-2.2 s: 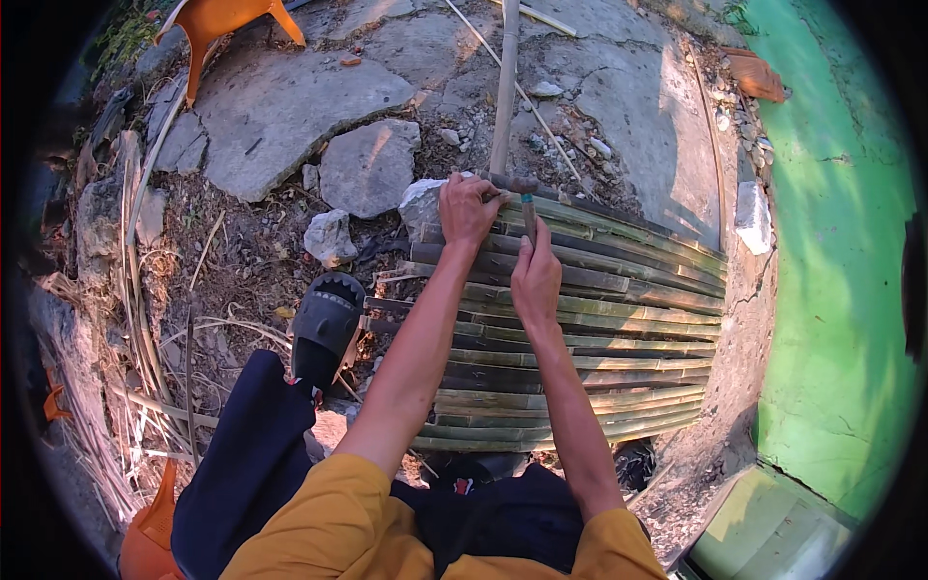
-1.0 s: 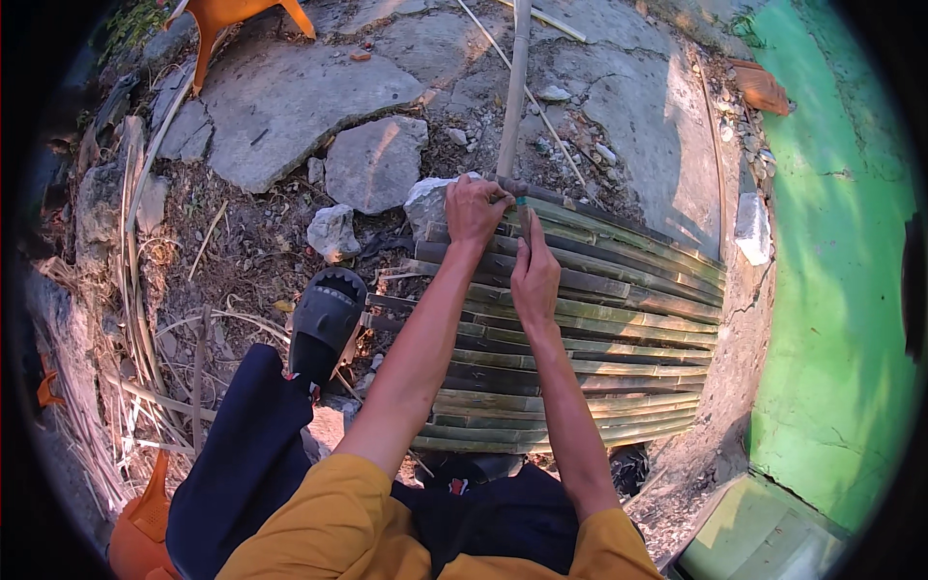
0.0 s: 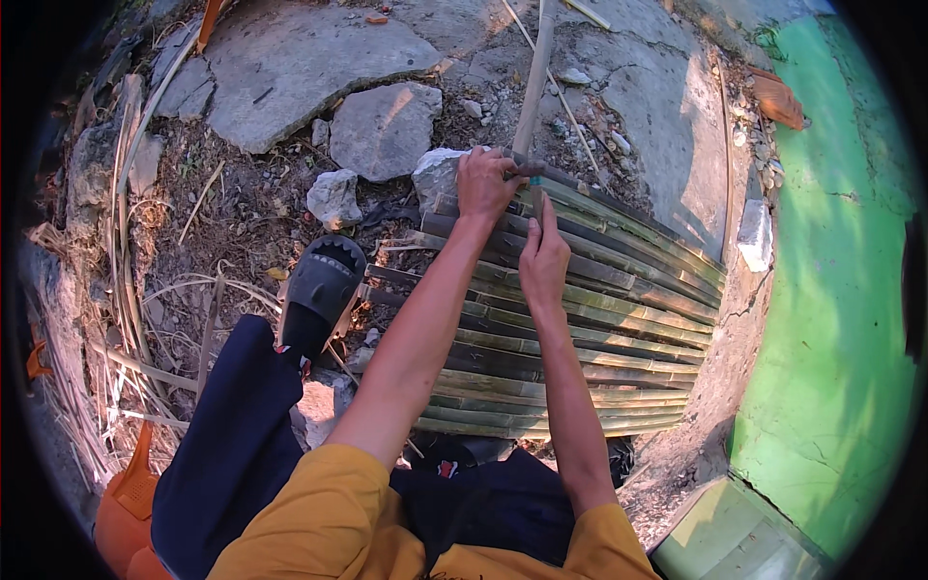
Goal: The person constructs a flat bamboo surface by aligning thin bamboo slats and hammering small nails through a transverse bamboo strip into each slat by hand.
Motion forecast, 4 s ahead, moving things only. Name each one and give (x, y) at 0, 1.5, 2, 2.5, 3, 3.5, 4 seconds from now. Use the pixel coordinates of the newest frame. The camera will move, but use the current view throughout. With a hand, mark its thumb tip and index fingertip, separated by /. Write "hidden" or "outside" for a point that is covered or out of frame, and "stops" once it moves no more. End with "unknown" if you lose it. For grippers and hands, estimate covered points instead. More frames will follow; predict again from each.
hammer with wooden handle and teal band: (536, 193) (556, 182) (559, 195) (596, 153) (568, 145) (556, 139) (571, 131)
left hand: (523, 176)/(513, 169) (525, 177)/(512, 171) (518, 180)/(511, 167) (490, 153)/(482, 138) (497, 177)/(486, 158) stops
right hand: (536, 213)/(549, 185) (543, 212)/(560, 182) (548, 215)/(563, 195) (585, 171)/(592, 177) (562, 156)/(570, 165) (541, 161)/(555, 161) (553, 150)/(570, 156)

